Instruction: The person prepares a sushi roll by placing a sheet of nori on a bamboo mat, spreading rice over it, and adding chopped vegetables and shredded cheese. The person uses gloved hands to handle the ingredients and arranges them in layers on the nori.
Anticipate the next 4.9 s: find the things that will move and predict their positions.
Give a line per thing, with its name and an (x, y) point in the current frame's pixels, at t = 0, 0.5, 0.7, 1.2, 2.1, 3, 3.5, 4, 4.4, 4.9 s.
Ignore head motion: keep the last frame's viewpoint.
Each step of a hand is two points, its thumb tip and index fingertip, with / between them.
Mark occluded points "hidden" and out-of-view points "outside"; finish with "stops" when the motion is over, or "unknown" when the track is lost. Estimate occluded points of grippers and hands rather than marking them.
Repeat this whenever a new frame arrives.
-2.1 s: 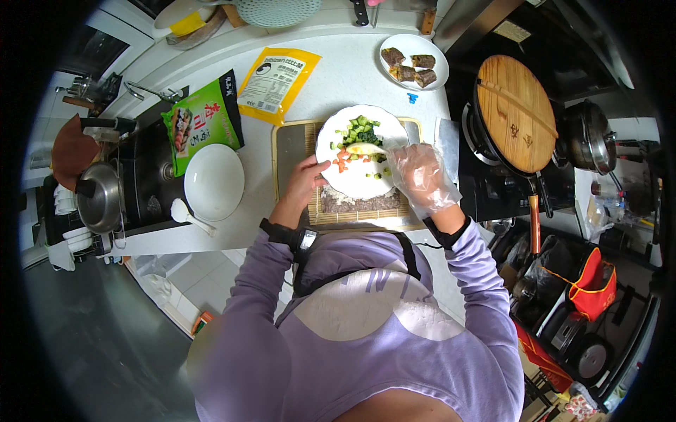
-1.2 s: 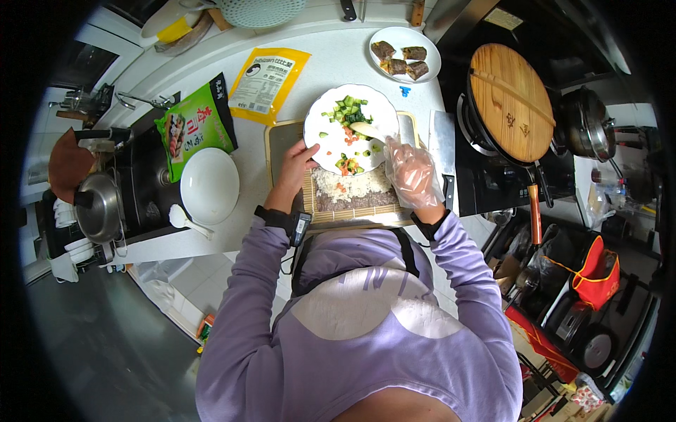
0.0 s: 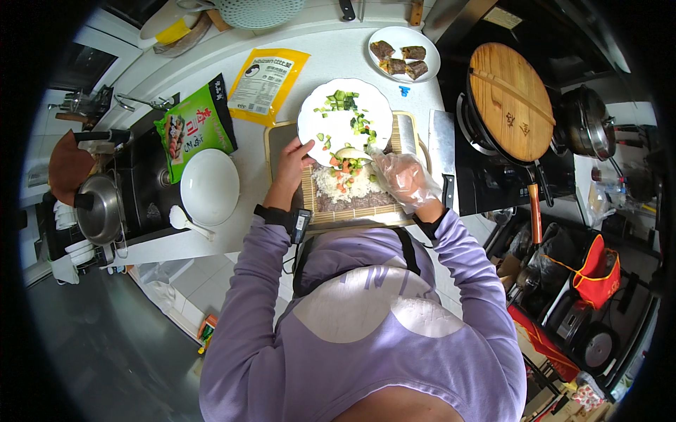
white scalloped plate: (344, 123) (347, 123) (345, 122) (347, 122) (347, 114) (346, 106) (336, 95) (333, 86) (324, 74) (325, 74)
cream plastic spoon: (357, 155) (380, 126) (376, 144) (380, 122) (367, 127) (358, 153) (363, 138) (352, 97) (345, 79) (345, 79)
left hand: (312, 142)/(315, 134) (313, 142)/(316, 134) (310, 141)/(314, 133) (310, 139)/(314, 132) (312, 135)/(315, 127) (315, 129)/(317, 122) (305, 115)/(307, 109) (302, 100)/(304, 96) (299, 92)/(298, 89) (301, 92)/(300, 94)
right hand: (382, 169)/(374, 157) (408, 156)/(402, 133) (401, 170)/(398, 148) (405, 151)/(398, 128) (393, 153)/(388, 136) (384, 169)/(375, 148) (388, 157)/(387, 141) (369, 102)/(373, 108) (406, 138)/(409, 134) (398, 176)/(399, 163)

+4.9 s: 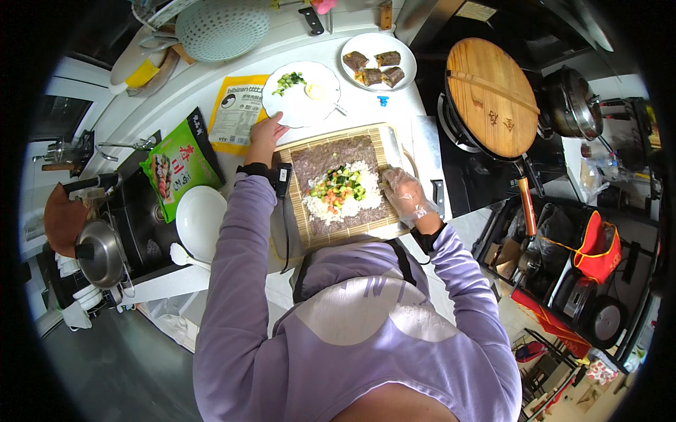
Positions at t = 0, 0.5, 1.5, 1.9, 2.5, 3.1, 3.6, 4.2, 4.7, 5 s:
left hand: (280, 114)/(279, 116) (258, 174)/(263, 170) (260, 195)/(265, 193) (261, 199)/(265, 196) (269, 197)/(273, 194) (259, 203)/(264, 200) (261, 205)/(265, 201) (270, 202)/(274, 200) unknown
right hand: (387, 188)/(386, 174) (386, 189)/(384, 173) (384, 180)/(386, 174) (355, 198)/(354, 193) (369, 193)/(365, 183) (341, 155)/(341, 148) (332, 152)/(338, 146) (334, 202)/(327, 188) (350, 197)/(340, 186) (365, 192)/(354, 173)

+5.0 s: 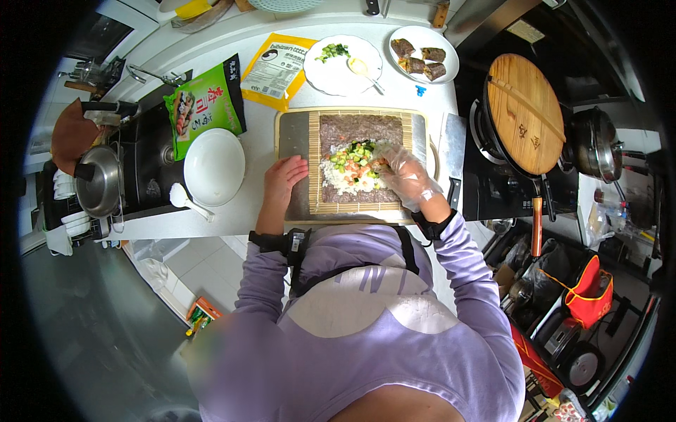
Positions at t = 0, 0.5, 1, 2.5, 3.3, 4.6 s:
left hand: (294, 159)/(298, 159) (292, 160)/(296, 159) (290, 159)/(294, 159) (292, 162)/(296, 162) (266, 162)/(272, 161) (245, 140)/(246, 141)
right hand: (385, 170)/(378, 149) (411, 154)/(409, 150) (380, 161)/(385, 162) (355, 157)/(357, 160) (389, 155)/(387, 158) (387, 158)/(380, 160)

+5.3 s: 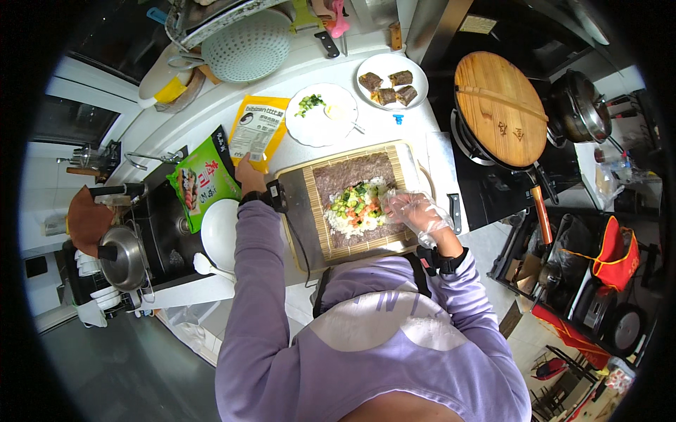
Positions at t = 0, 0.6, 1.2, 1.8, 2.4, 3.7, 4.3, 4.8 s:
yellow food pouch: (257, 130) (291, 161) (317, 233) (293, 242) (292, 241) (300, 231) (305, 226) (307, 207)
left hand: (258, 166)/(249, 151) (259, 193)/(264, 182) (298, 230)/(286, 220) (320, 242)/(317, 234) (313, 244)/(314, 240) (304, 247)/(300, 238) (287, 239)/(288, 223) (283, 221)/(289, 203)
right hand: (391, 203)/(388, 203) (394, 186)/(389, 190) (334, 217)/(335, 224) (314, 227)/(322, 231) (312, 237)/(321, 240) (320, 232)/(316, 217) (325, 220)/(319, 213) (350, 163)/(356, 161)

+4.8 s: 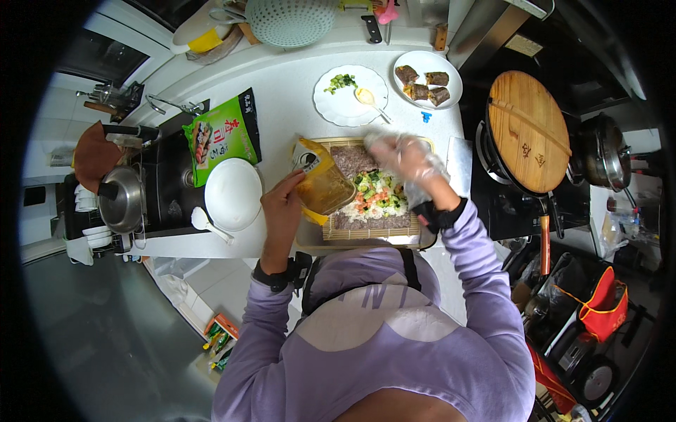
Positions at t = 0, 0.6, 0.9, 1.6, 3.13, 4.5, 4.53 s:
cream plastic spoon: (371, 102) (370, 103) (379, 126) hidden (344, 175) (351, 184) (348, 182)
yellow food pouch: (320, 179) (315, 177) (318, 177) (329, 192) (318, 182) stops
left hand: (291, 190)/(301, 174) (286, 189)/(294, 171) (289, 188)/(298, 171) (307, 213)/(291, 184) (300, 201)/(285, 179) (294, 196)/(284, 170) (293, 196)/(282, 170)
right hand: (371, 148)/(376, 147) (388, 120)/(393, 118) (418, 152)/(409, 139) (361, 193)/(354, 187) (376, 171)/(368, 180) (357, 180)/(353, 188) (362, 179)/(358, 187)

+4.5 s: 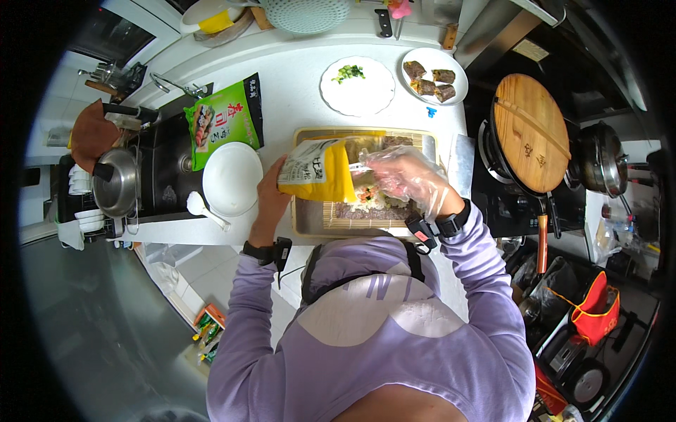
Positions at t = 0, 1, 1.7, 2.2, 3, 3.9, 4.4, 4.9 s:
cream plastic spoon: (357, 167) (389, 170) (406, 177) (367, 154) (388, 151) hidden hidden hidden
yellow food pouch: (322, 169) (284, 151) (295, 152) (315, 170) (320, 171) (341, 183) (350, 185) (354, 191)
left hand: (295, 182)/(286, 155) (269, 183)/(255, 164) (278, 184)/(264, 164) (292, 192)/(278, 169) (290, 188)/(278, 165) (312, 199)/(300, 169) (315, 202)/(303, 165) (309, 199)/(310, 174)
right hand: (370, 165)/(365, 174) (416, 187)/(411, 185) (431, 206)/(426, 187) (410, 186)/(402, 172) (425, 173)/(422, 164) (351, 193)/(337, 184) (387, 192)/(367, 178) (375, 193)/(362, 188)

